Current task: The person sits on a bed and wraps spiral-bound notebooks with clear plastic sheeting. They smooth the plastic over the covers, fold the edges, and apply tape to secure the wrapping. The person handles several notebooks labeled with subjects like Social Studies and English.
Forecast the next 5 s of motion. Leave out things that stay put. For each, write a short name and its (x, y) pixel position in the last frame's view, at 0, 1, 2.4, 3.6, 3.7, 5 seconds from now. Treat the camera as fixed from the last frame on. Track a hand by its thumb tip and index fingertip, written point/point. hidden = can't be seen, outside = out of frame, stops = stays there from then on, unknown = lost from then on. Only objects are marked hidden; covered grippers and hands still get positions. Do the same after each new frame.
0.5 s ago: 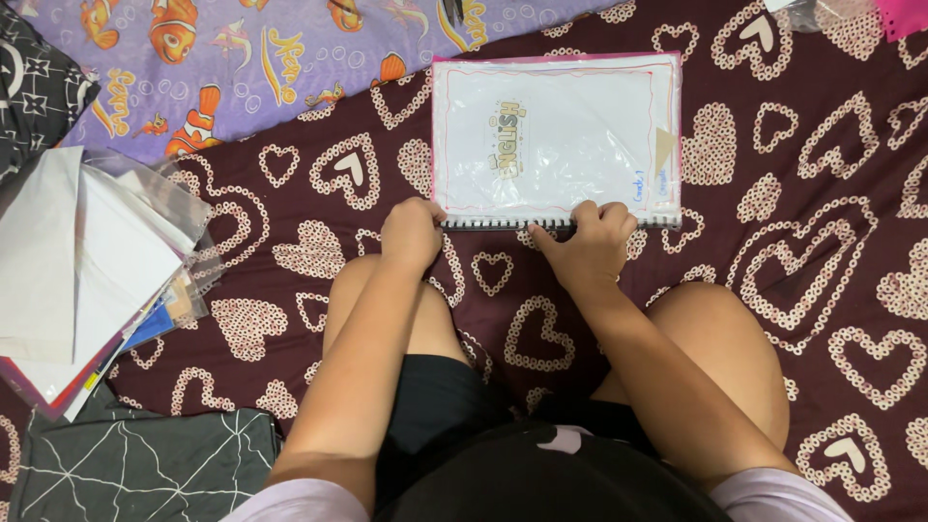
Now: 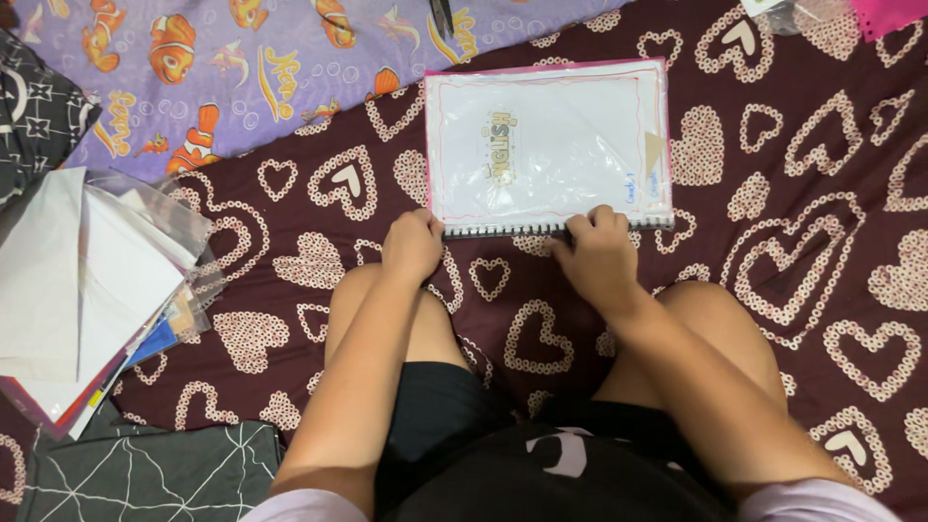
left hand: (438, 221)/(432, 224) (430, 235)/(433, 219) (427, 234)/(432, 225) (437, 224)/(438, 217) (512, 231)/(517, 224) (625, 221)/(628, 217)
right hand: (548, 246)/(571, 231) (533, 208)/(523, 197) (658, 226)/(655, 207) (670, 220)/(674, 221) (667, 221)/(671, 222) (664, 235)/(648, 215)

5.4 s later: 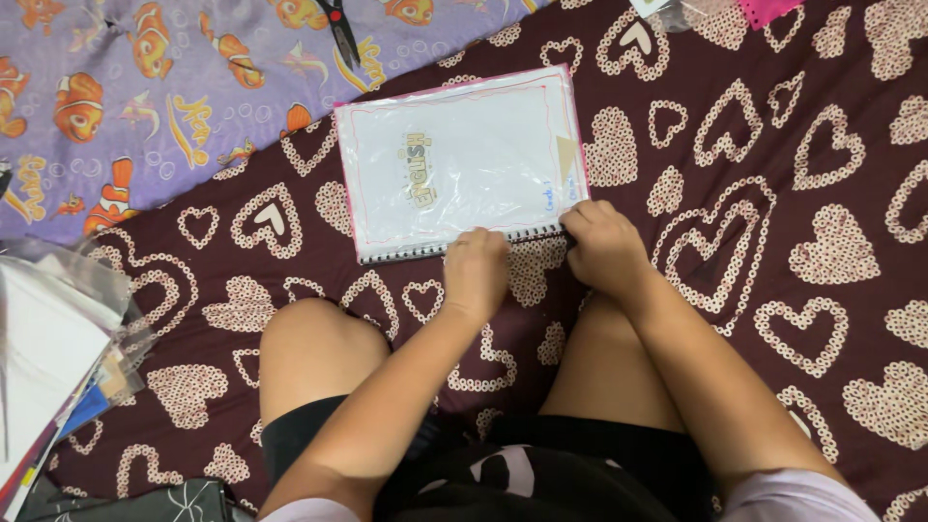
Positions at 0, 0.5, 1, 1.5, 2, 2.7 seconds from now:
plastic-wrapped English spiral notebook: (461, 162) (456, 168) (460, 174) (475, 198) (483, 191) (474, 188)
left hand: (495, 250)/(500, 250) (478, 253)/(481, 241) (483, 257)/(487, 237) (466, 254)/(471, 235) (435, 264)/(437, 252) (409, 286)/(397, 271)
right hand: (581, 241)/(564, 221) (555, 243)/(557, 227) (521, 252)/(518, 240) (539, 244)/(535, 239) (544, 251)/(534, 242) (532, 269)/(530, 254)

